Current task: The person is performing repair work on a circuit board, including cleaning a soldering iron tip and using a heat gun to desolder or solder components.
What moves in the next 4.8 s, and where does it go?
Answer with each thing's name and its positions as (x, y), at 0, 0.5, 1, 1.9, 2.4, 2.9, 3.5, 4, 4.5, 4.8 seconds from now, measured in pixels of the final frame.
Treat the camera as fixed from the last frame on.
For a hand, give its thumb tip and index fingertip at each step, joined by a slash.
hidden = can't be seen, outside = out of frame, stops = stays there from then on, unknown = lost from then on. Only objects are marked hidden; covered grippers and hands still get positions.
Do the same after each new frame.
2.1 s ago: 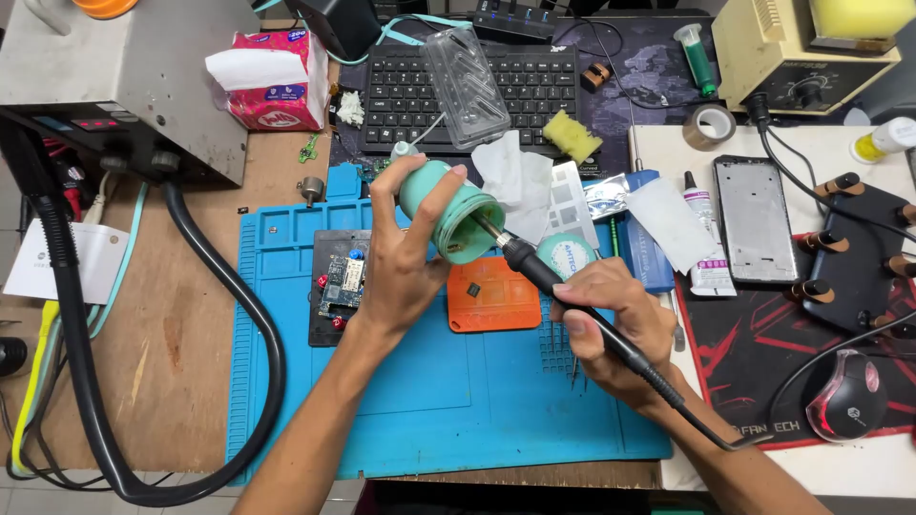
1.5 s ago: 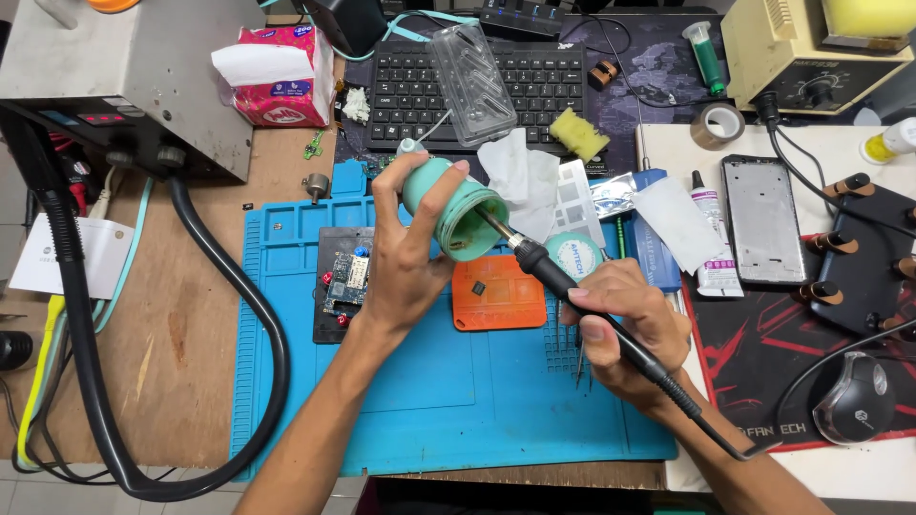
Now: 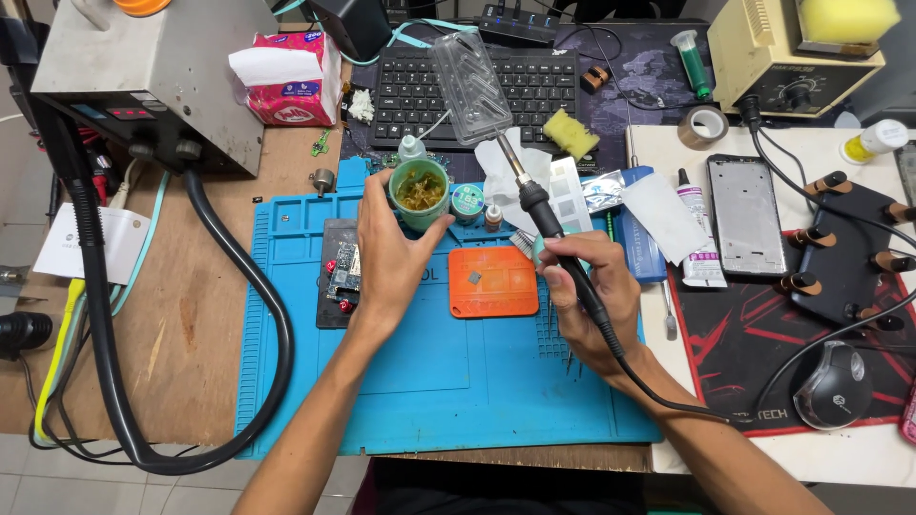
black-handled soldering iron: (552, 232) (554, 230) (538, 251) (666, 187) (734, 131) (758, 104) (690, 129) (537, 147) (484, 184) (519, 190)
left hand: (447, 215)/(400, 168) (437, 242)/(415, 208) (546, 242)/(585, 248) (691, 204)/(686, 215) (756, 146)/(749, 154) (779, 122)/(769, 130) (682, 130)/(714, 146) (537, 156)/(570, 143) (500, 191)/(507, 180) (508, 207)/(526, 209)
right hand: (554, 265)/(553, 242) (555, 265)/(558, 241) (528, 311)/(578, 268) outside (906, 20)/(864, 35) (871, 32)/(837, 23) outside (562, 375)/(543, 362) (501, 278)/(580, 195) (575, 238)/(564, 176)

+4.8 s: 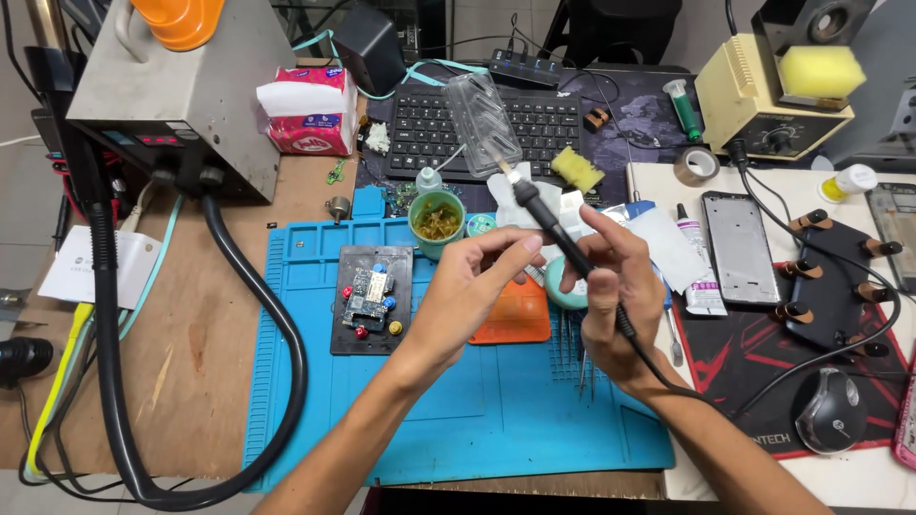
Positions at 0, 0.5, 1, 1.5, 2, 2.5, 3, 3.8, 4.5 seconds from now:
green jar of brass wool: (437, 223) (437, 223) (442, 226) (462, 218) (483, 227) (487, 230) (487, 230) (477, 221) (472, 220)
black-handled soldering iron: (550, 223) (604, 215) (590, 231) (559, 298) (548, 304) (546, 299) (545, 302) (560, 306) (560, 306)
left hand: (543, 239)/(556, 241) (451, 262)/(414, 168) (457, 256)/(430, 203) (477, 245)/(451, 189) (495, 243)/(476, 200) (499, 256)/(487, 199) (498, 255)/(483, 198) (499, 237)/(466, 195) (488, 237)/(458, 192)
right hand: (607, 269)/(590, 211) (620, 261)/(602, 234) (604, 281)/(609, 222) (563, 329)/(570, 300) (547, 327)/(546, 300) (543, 316)/(538, 294) (542, 318)/(536, 298) (569, 335)/(569, 309) (571, 338)/(572, 311)

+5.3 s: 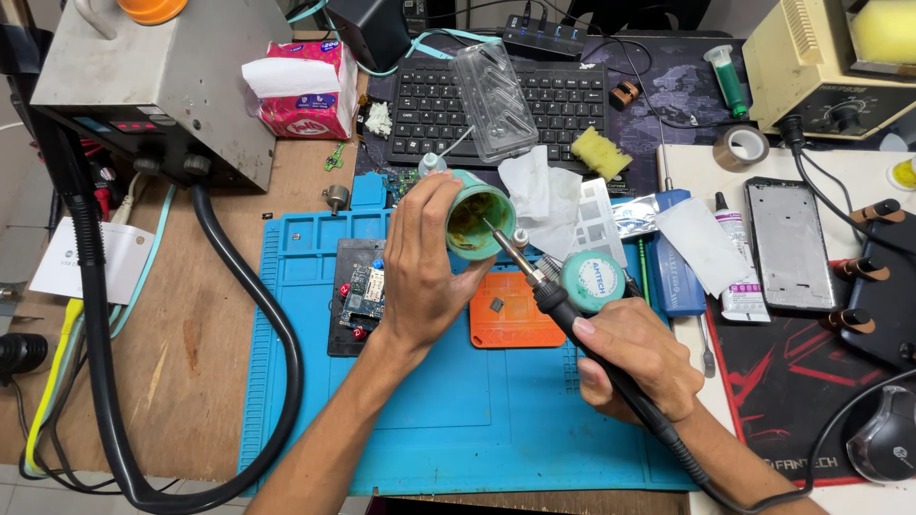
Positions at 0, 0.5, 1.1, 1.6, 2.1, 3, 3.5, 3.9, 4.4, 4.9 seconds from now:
green jar of brass wool: (477, 216) (476, 217) (491, 225) (496, 229) (478, 221) (455, 214) stops
black-handled soldering iron: (572, 320) (570, 321) (565, 317) (562, 313) (566, 318) (591, 297) stops
left hand: (498, 231)/(460, 185) (505, 234)/(460, 184) (510, 249)/(481, 187) (513, 251)/(488, 195) (502, 242)/(462, 183) (487, 227)/(435, 183) (485, 227)/(434, 185) (481, 230)/(434, 178) stops
right hand: (583, 358)/(586, 326) (583, 357)/(584, 327) (562, 341)/(552, 311) (560, 338)/(550, 309) (571, 361)/(565, 330) (589, 340)/(564, 349) (575, 333)/(555, 345) (578, 345)/(550, 347) stops

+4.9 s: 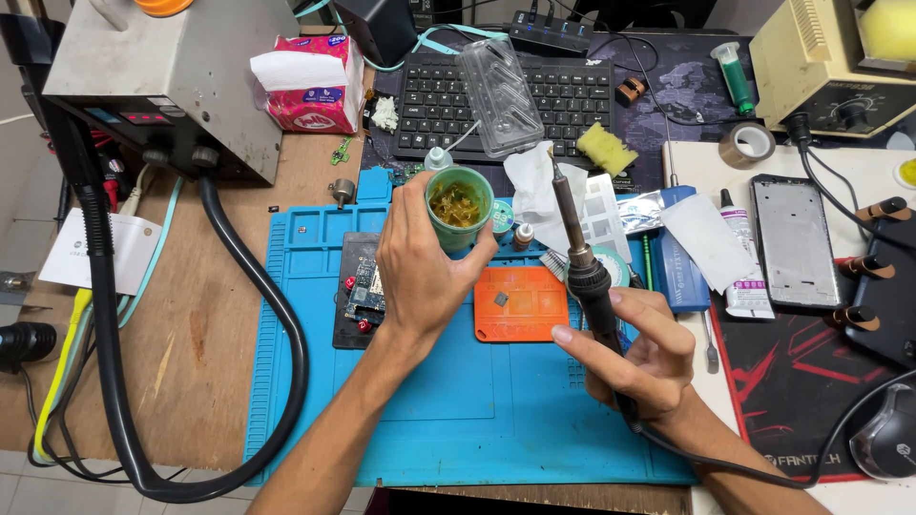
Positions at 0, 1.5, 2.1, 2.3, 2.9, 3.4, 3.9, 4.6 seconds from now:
black-handled soldering iron: (591, 290) (593, 291) (592, 288) (591, 287) (588, 269) (565, 263) (550, 262) (518, 234)
left hand: (482, 224)/(439, 172) (480, 226)/(433, 180) (487, 225)/(416, 156) (493, 227)/(431, 154) (530, 262)/(547, 251) (560, 272)/(590, 284) (547, 275)/(558, 271) (509, 245)/(537, 238)
right hand: (579, 336)/(555, 340) (587, 337)/(559, 341) (588, 337)/(558, 340) (588, 334)/(557, 339) (588, 318)/(559, 312) (568, 305)/(544, 296) (539, 302)/(566, 275) outside/(533, 478)

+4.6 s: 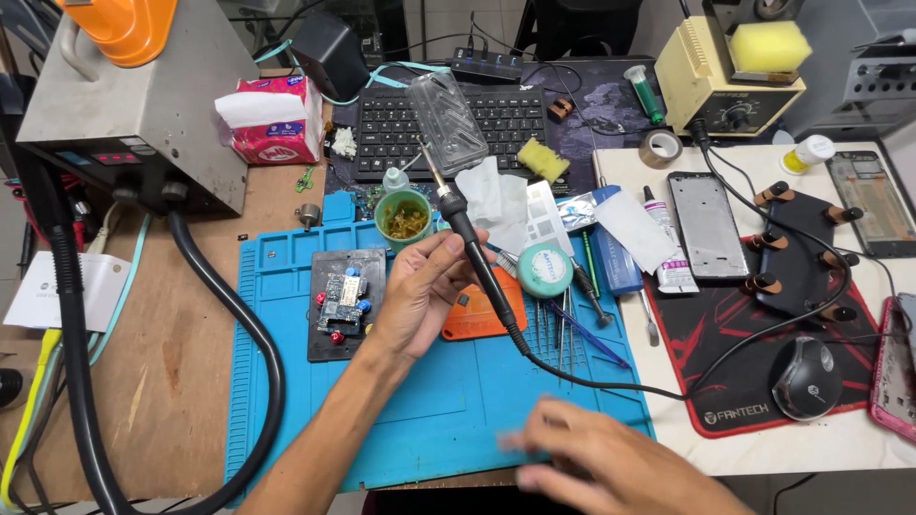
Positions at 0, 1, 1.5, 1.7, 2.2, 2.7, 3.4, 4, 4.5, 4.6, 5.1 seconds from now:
black-handled soldering iron: (467, 233) (488, 249) (486, 247) (485, 245) (489, 248) (499, 251) (536, 233) (715, 168) (715, 151) (718, 148) (727, 150)
left hand: (459, 243)/(484, 236) (484, 259)/(506, 255) (483, 259)/(504, 260) (483, 259)/(505, 259) (487, 262)/(509, 261) (493, 263)/(521, 263) (530, 244)/(553, 248) (708, 169)/(724, 182) (710, 154)/(729, 161) (711, 153)/(730, 160) (720, 154)/(736, 164)
right hand: (521, 477)/(501, 451) (650, 43)/(663, 28) (654, 52)/outside (654, 50)/(654, 1) unknown

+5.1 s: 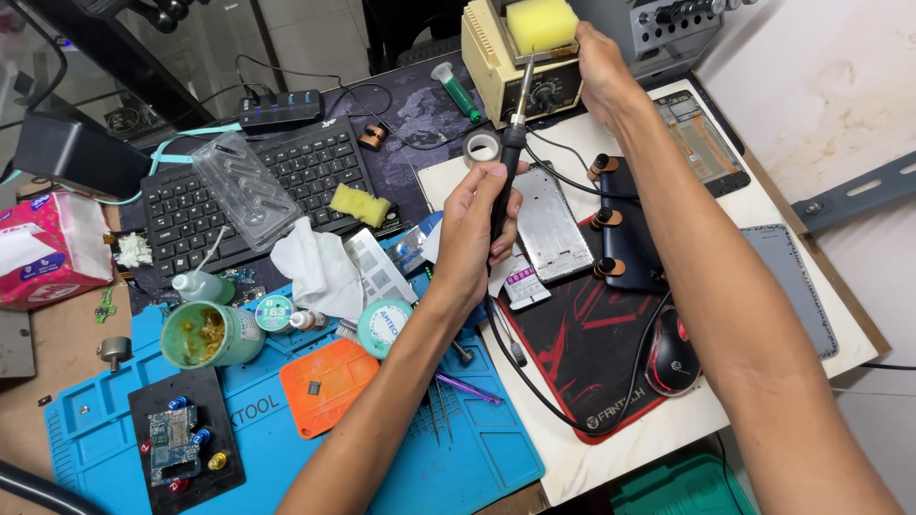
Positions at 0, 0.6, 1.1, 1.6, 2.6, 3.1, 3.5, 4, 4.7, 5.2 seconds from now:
black-handled soldering iron: (510, 159) (507, 158) (507, 155) (505, 154) (499, 154) (498, 153) (480, 144) (479, 88) (467, 65) (466, 69)
left hand: (501, 167)/(527, 168) (500, 166)/(528, 165) (503, 162)/(527, 166) (502, 161)/(524, 168) (495, 159)/(519, 166) (494, 159)/(519, 164) (480, 142)/(503, 150) (510, 92)/(490, 119) (503, 69)/(488, 76) (501, 70)/(486, 76)
right hand: (576, 25)/(568, 21) (576, 26)/(584, 24) (576, 23)/(563, 27) (575, 25)/(553, 24) (576, 24)/(586, 26) (574, 24)/(562, 25) (580, 24)/(554, 24) (589, 80)/(588, 85) (511, 122)/(525, 130) (512, 124)/(524, 126)

